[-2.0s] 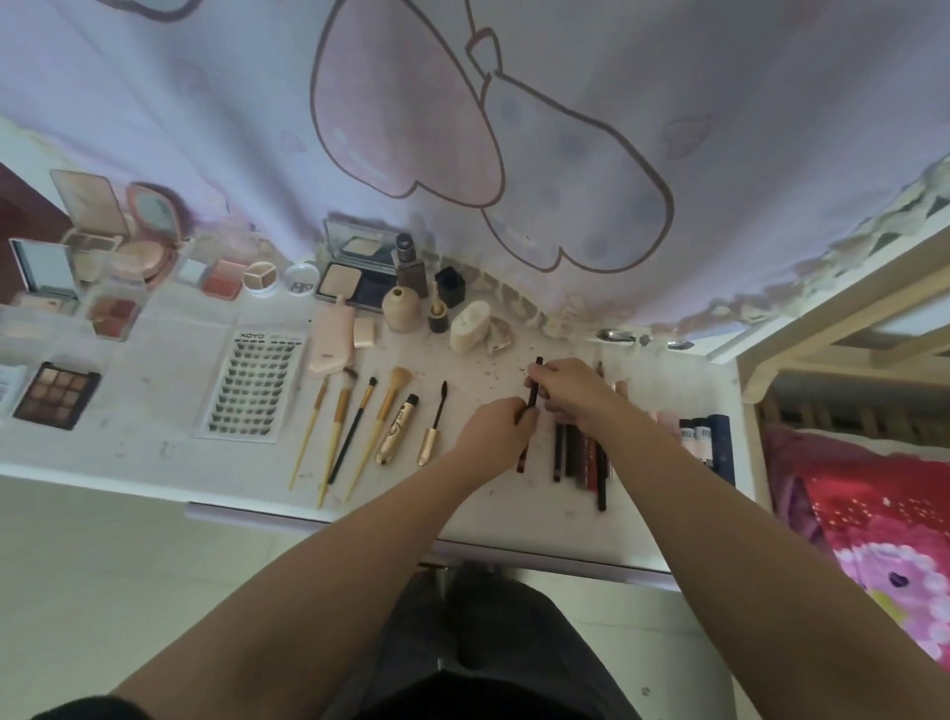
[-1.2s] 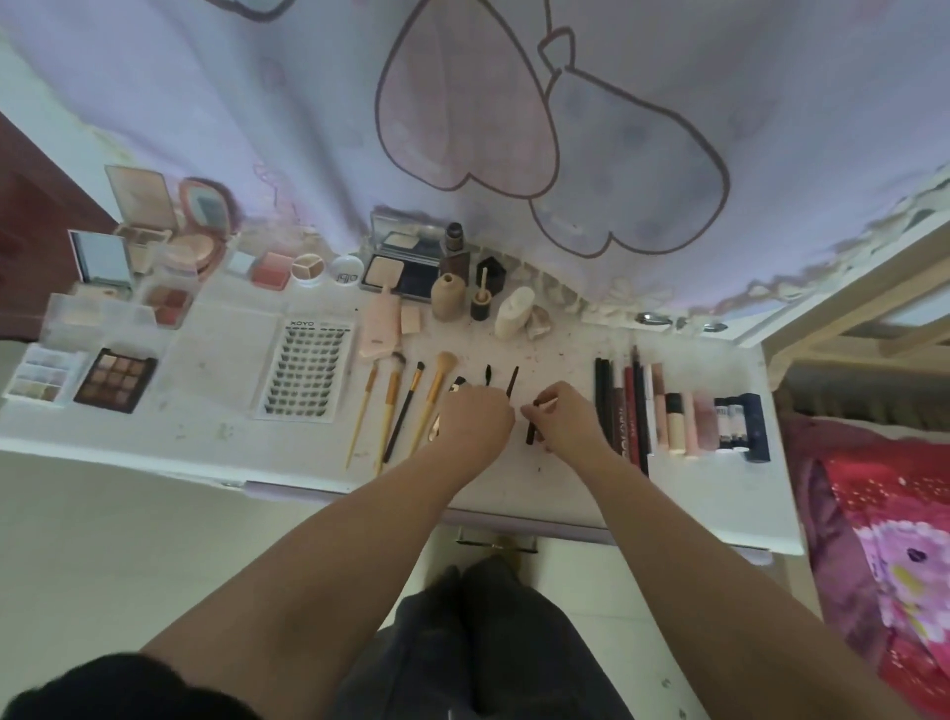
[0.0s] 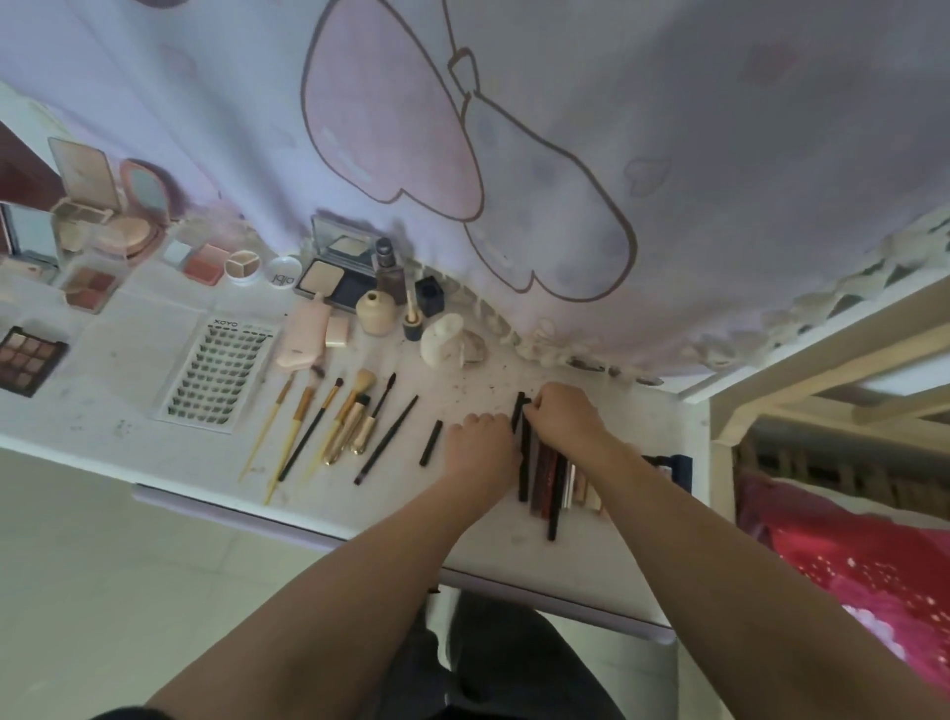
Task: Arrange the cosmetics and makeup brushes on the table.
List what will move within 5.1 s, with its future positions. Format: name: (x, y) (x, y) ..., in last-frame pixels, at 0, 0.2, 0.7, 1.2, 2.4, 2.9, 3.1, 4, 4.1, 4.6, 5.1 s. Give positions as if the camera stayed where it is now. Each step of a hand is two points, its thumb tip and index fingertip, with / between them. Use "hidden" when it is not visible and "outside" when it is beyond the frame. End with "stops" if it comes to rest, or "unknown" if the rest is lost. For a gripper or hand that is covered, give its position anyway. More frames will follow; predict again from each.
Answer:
black makeup pencil: (517, 414) (519, 422) (464, 489) (422, 452) (377, 463) stops
black pencil cap: hidden (534, 385) (515, 420) (448, 496) (410, 442) stops
thick black eyeliner pen: (525, 453) (525, 453) (525, 453) (525, 453) (504, 434) (482, 455) (469, 452) (401, 478) (394, 481) (411, 462) (411, 462)
thick black pen cap: hidden hidden hidden hidden (512, 398) (554, 399) (509, 473) (463, 462) (458, 461) (434, 456) (434, 456)
reddish-brown lip gloss tube: (540, 478) (540, 478) (540, 478) (540, 478) (540, 478) (540, 478) (540, 478) (540, 478) (540, 478) (531, 439) (476, 446)
left hand: (512, 434)/(498, 427) (516, 427)/(501, 432) (496, 446)/(489, 474) (445, 448)/(440, 441) (511, 438)/(494, 441) (483, 457)/(474, 486) (461, 456)/(461, 454) (452, 430)/(441, 420) (493, 437)/(480, 430) (537, 437)/(516, 445) (476, 439)/(479, 466)
right hand: (528, 403)/(541, 422) (512, 379)/(522, 412) (533, 385)/(525, 399) (479, 438)/(483, 442) (514, 406)/(521, 424) (552, 392)/(547, 409) (510, 442)/(516, 446) (477, 416)/(485, 418) (522, 408)/(525, 412) (536, 390)/(550, 418) (496, 414)/(491, 427)

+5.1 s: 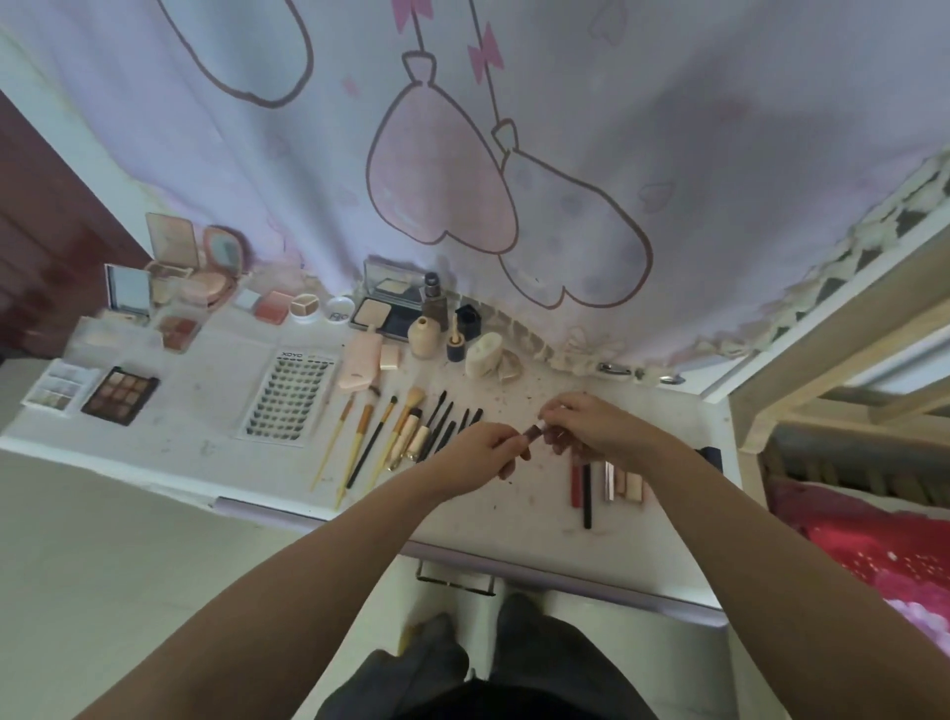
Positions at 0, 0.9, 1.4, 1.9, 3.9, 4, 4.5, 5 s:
reddish-brown lip gloss tube: (527, 436) (518, 455) (490, 446) (528, 440) (494, 428) stops
lip gloss wand with white handle: hidden (541, 455) (581, 430) (571, 443) (512, 402) stops
red lip pencil: (576, 481) (576, 481) (576, 481) (576, 481) (519, 439) (516, 432) (548, 418) (528, 400)
small red pencil cap: hidden hidden hidden hidden (604, 407) (570, 431) (556, 437) (528, 438)
left hand: (525, 433)/(528, 459) (515, 453)/(514, 463) (484, 446)/(483, 453) (526, 448)/(509, 439) (517, 455)/(519, 484) (511, 450)/(505, 448) (525, 440)/(518, 444) (509, 429)/(500, 425)
right hand: (540, 411)/(537, 423) (549, 435)/(544, 448) (598, 415)/(600, 422) (562, 468)/(559, 474) (605, 399)/(597, 417) (571, 419)/(562, 435) (553, 433)/(562, 442) (531, 418)/(542, 433)

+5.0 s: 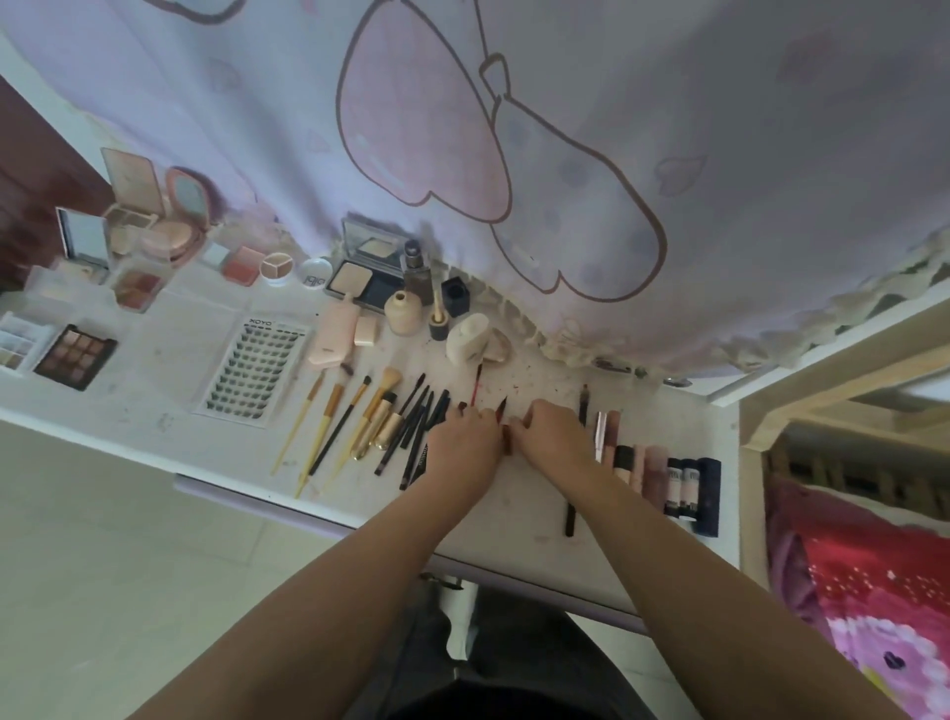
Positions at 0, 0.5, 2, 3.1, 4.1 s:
red lip pencil: (500, 411) (490, 430) stops
long black eyebrow pencil: (577, 460) (574, 466) (510, 467) (491, 451) (491, 451)
silver mascara tube: (600, 435) (600, 435) (600, 435) (600, 431) (510, 524)
silver-handled mascara wand: hidden hidden hidden (584, 393) (561, 447)
left hand: (490, 422)/(483, 415) (573, 437)/(556, 433) (500, 445)/(497, 450) (579, 434)/(564, 454) (524, 473)/(513, 508)
right hand: (516, 411)/(527, 427) (575, 388)/(585, 402) (535, 437)/(544, 458) (575, 391)/(584, 423) (554, 458)/(549, 461)

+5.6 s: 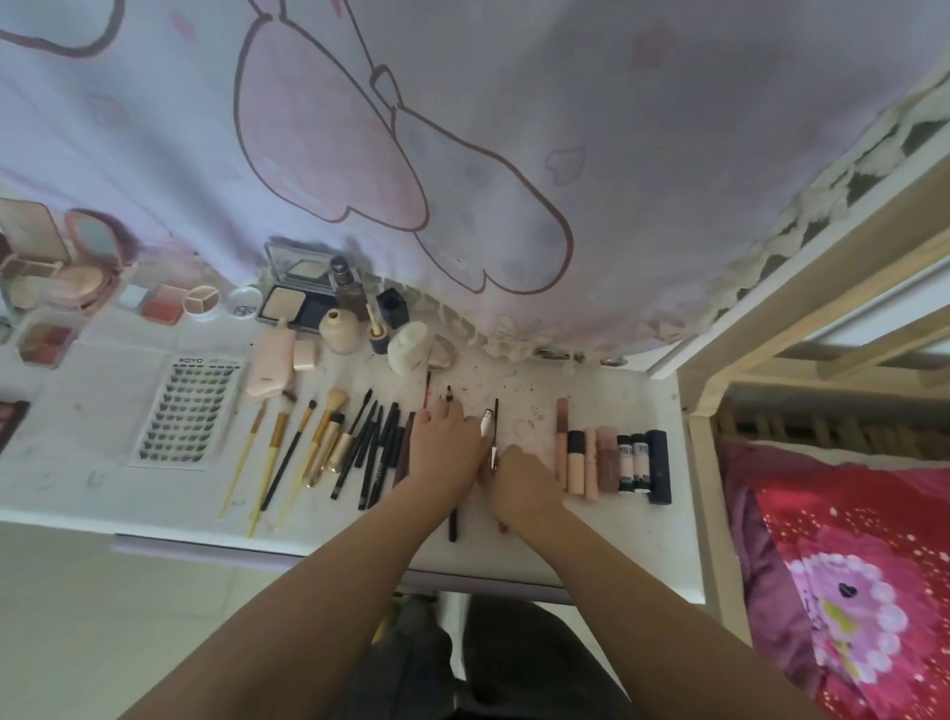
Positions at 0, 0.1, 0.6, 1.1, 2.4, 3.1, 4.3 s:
slim peach lip gloss tube: hidden hidden (559, 451) (531, 431) (509, 483) (519, 469) hidden
peach lip gloss wand: hidden hidden hidden hidden (570, 490) (550, 448) hidden
beige lip tint bottle: (576, 472) (576, 472) (576, 472) (576, 472) (576, 472) hidden (558, 422)
left hand: (486, 421)/(467, 423) (485, 424)/(464, 423) (547, 436)/(533, 425) (532, 436)/(520, 467) (513, 482)/(490, 496) (516, 451)/(506, 432) (562, 426)/(547, 428)
right hand: (484, 450)/(500, 467) (479, 447)/(496, 471) (554, 398)/(567, 417) (543, 406)/(532, 425) (589, 467)/(592, 474) (543, 450)/(551, 459) (556, 395)/(574, 425)

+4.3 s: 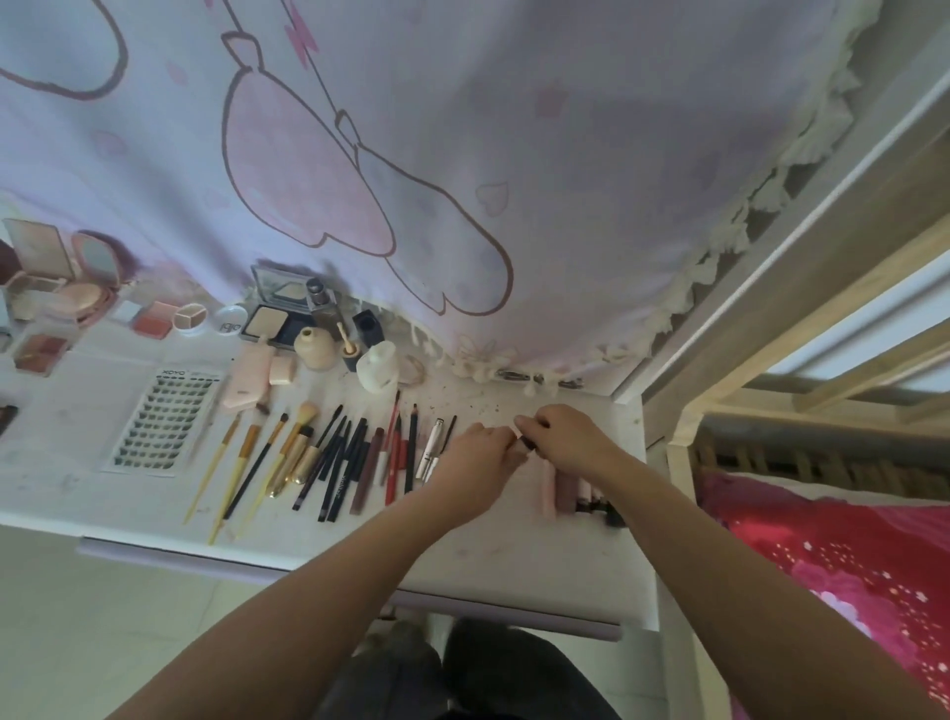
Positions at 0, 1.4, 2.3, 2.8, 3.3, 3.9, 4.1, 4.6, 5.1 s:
beige lip tint bottle: (517, 441) (481, 474) (491, 413) stops
black lip tint applicator cap: (528, 441) (577, 459) (522, 417) stops
slim pale pink lipstick: (548, 490) (548, 490) (548, 490) (555, 463) (518, 458) (501, 470) (511, 479) (517, 468) (521, 464)
left hand: (518, 444)/(506, 447) (486, 478)/(487, 467) (494, 417)/(490, 404) (553, 465)/(532, 470) (524, 465)/(511, 472) (507, 467)/(502, 475) (516, 476)/(507, 488) (514, 466)/(506, 477) (510, 460)/(508, 460)
right hand: (513, 413)/(530, 444) (579, 459)/(563, 447) (519, 424)/(519, 418) (558, 437)/(552, 443) (514, 437)/(528, 461) (494, 455)/(506, 484) (506, 448)/(515, 494) (514, 456)/(519, 468) (516, 441)/(515, 473)

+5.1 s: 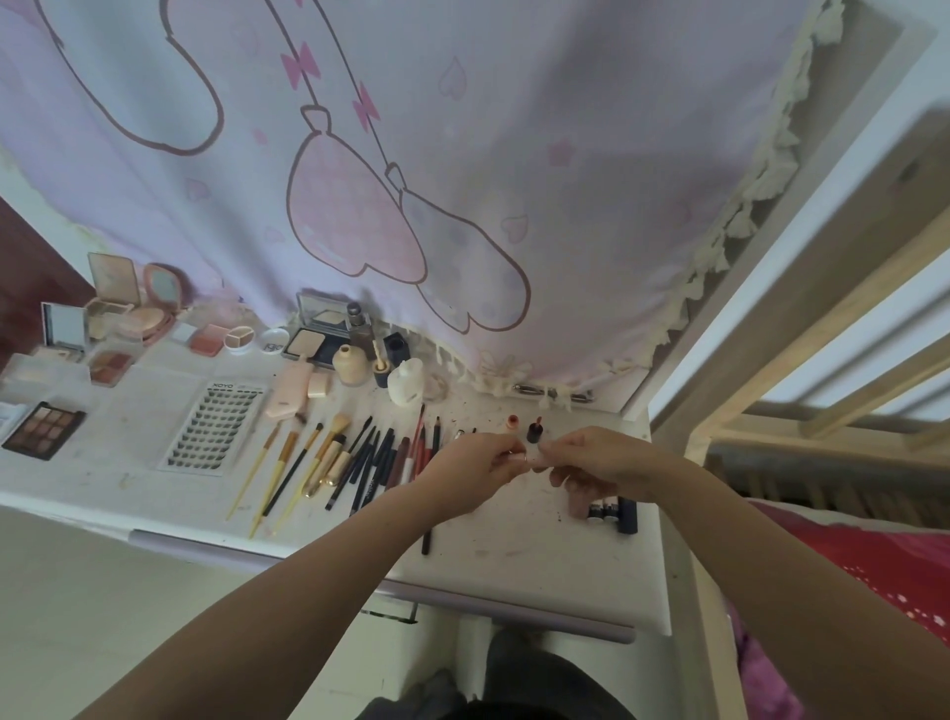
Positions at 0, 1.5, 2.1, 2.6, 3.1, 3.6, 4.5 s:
pale pink lipstick cap: (520, 459) (496, 457) (498, 456) (498, 456) hidden hidden hidden
frosted pink lip gloss tube: (577, 502) (577, 502) (577, 493) (550, 493) (535, 457) (530, 464) (534, 439)
left hand: (527, 459)/(524, 461) (496, 461)/(492, 452) (573, 496)/(561, 495) (559, 497)/(541, 484) (539, 468)/(542, 470) (531, 467)/(536, 470) (529, 442)/(531, 459)
right hand: (532, 440)/(532, 471) (528, 448)/(527, 450) (568, 455)/(578, 468) (541, 468)/(555, 477) (539, 429)/(539, 468) (528, 424)/(534, 479) (536, 434)/(530, 436)

